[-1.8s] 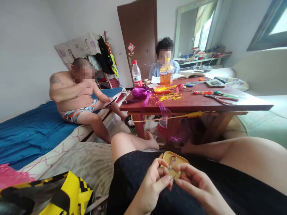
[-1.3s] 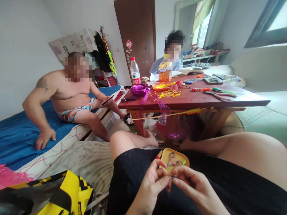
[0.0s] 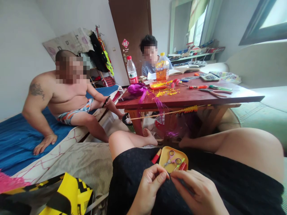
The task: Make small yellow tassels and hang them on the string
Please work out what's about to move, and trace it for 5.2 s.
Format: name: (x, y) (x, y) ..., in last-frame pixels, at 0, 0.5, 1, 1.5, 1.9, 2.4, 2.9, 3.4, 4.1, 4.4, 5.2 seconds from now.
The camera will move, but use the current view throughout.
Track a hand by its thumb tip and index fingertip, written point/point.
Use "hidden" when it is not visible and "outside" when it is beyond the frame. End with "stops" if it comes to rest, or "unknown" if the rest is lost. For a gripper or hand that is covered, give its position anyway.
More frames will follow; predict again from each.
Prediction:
thin dark thread: (170, 175) (169, 175) (168, 175) (167, 172) (166, 171) (166, 171) (165, 172) (166, 173) (163, 169) (163, 169) (166, 172)
left hand: (167, 172)/(170, 180) (168, 172)/(169, 179) (168, 172)/(168, 182) (167, 171)/(167, 180) (166, 171)/(165, 180) (166, 169)/(165, 180) (164, 169)/(165, 180) (162, 167)/(163, 179) (162, 168)/(164, 182) (159, 168)/(161, 170) (164, 172)/(165, 177)
right hand: (174, 178)/(169, 180) (173, 178)/(169, 182) (171, 178)/(170, 182) (169, 177)/(168, 183) (169, 178)/(167, 183) (168, 175)/(167, 179) (169, 175)/(166, 173) (170, 175)/(168, 178) unknown

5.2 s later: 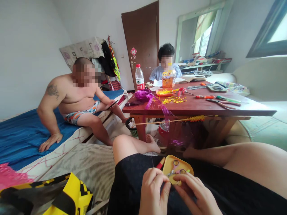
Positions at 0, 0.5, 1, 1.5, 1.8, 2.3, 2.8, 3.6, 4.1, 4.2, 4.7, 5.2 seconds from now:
thin dark thread: (171, 181) (174, 184) (174, 185) (174, 185) (153, 172) (150, 184) (158, 192) (160, 194) (161, 195) (162, 195) (162, 195) (159, 194)
red lighter: (191, 176) (191, 176) (191, 176) (191, 176) (191, 176) (180, 176) (183, 174) (182, 173) (181, 179) (182, 180) (181, 180) (186, 167)
left hand: (170, 180)/(171, 186) (171, 183)/(172, 189) (172, 183)/(172, 190) (170, 183)/(171, 188) (153, 166)/(157, 183) (145, 163)/(149, 182) (150, 169)/(155, 193) (152, 167)/(153, 190) (155, 168)/(155, 191) (155, 168)/(155, 191) (155, 169)/(157, 191) (152, 167)/(156, 188)
right hand: (177, 185)/(175, 183) (180, 186)/(178, 184) (179, 187)/(179, 190) (182, 184)/(182, 178) (190, 170)/(187, 172) (185, 179)/(180, 180) (179, 169)/(176, 185) (178, 165)/(175, 187) (179, 168)/(180, 189) (179, 168)/(180, 190) (179, 167)/(179, 189) (185, 162)/(181, 175)

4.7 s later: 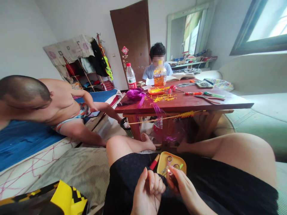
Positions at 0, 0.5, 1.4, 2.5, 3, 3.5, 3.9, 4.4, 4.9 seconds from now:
thin dark thread: (154, 194) (152, 193) (150, 191) (145, 180) hidden hidden hidden (169, 169) (165, 162)
red lighter: (172, 177) (177, 164) (178, 179) stops
small yellow tassel piece: hidden hidden hidden (171, 96) (171, 115) (171, 142) (171, 170) (169, 171) (165, 168)
left hand: (147, 169)/(150, 190) (145, 167)/(148, 188) (143, 167)/(145, 187) (140, 159)/(142, 177) (146, 159)/(152, 180) (149, 160)/(155, 174) (170, 172)/(170, 177) (170, 172)/(168, 182) (169, 172)/(169, 183)
right hand: (171, 165)/(172, 186) (177, 158)/(174, 172) (174, 107)/(174, 107) (172, 99)/(172, 101) unknown

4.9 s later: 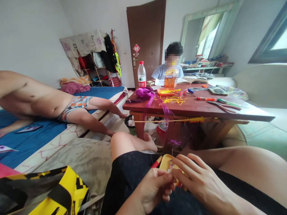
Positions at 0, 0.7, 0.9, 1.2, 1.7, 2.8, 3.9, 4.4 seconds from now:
thin dark thread: (172, 162) (176, 171) (176, 170) (177, 169) (175, 166) hidden hidden hidden
small yellow tassel piece: (172, 169) (176, 172) (176, 172) (178, 170) (174, 178) (174, 177) (175, 167) (177, 167)
left hand: (176, 174)/(174, 184) (177, 180)/(175, 184) (176, 176)/(180, 185) (179, 176)/(179, 180) (177, 174)/(176, 179) (177, 178)/(177, 182) (174, 172)/(179, 176) (176, 167)/(176, 173)
right hand: (180, 177)/(171, 171) (174, 175)/(175, 184) (175, 173)/(176, 183) (174, 172)/(177, 182) (185, 176)/(181, 169) (179, 174)/(175, 180) (168, 159)/(171, 164) (176, 165)/(172, 168)

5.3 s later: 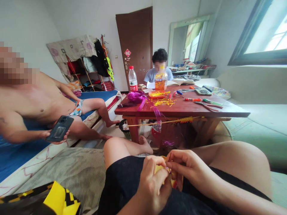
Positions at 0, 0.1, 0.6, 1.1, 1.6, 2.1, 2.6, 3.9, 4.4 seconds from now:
small yellow tassel piece: (170, 171) (170, 170) (166, 168) (166, 166) (168, 166) (170, 165) (172, 166) (172, 167) (174, 168)
left hand: (168, 174)/(173, 179) (169, 175)/(174, 180) (170, 167)/(167, 172) (166, 171)/(171, 176) (166, 173)/(172, 177) (173, 172)/(170, 177) (170, 173)/(171, 180) (176, 178)/(173, 183) (175, 181)/(175, 186)
right hand: (163, 162)/(167, 170) (163, 162)/(168, 169) (172, 177)/(164, 178) (162, 160)/(166, 169) (162, 154)/(165, 163) (174, 171)/(169, 178) (169, 168)/(168, 172) (174, 177)/(172, 187) (173, 174)/(173, 177)

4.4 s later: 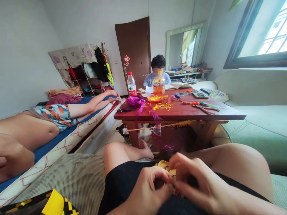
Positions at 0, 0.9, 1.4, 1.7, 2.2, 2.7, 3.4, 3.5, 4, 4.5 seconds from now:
small yellow tassel piece: (173, 173) (172, 181) (172, 186) (175, 181) hidden hidden (168, 182) (169, 184) (168, 193) (168, 194)
left hand: (174, 186)/(174, 192) (176, 192)/(174, 195) (173, 189)/(174, 197) (172, 194)/(178, 202) (164, 180)/(170, 185) (161, 184)/(166, 188) (169, 185)/(172, 189) (168, 186)/(172, 190) (164, 195)/(167, 196) (164, 194)/(166, 200)
right hand: (172, 179)/(172, 182) (175, 188)/(170, 189) (167, 177)/(173, 187) (166, 178)/(171, 184) (170, 178)/(167, 185) (170, 180)/(163, 180) (173, 185)/(167, 190) (172, 186)/(168, 191) (168, 193)/(171, 202) (167, 193)/(169, 200)

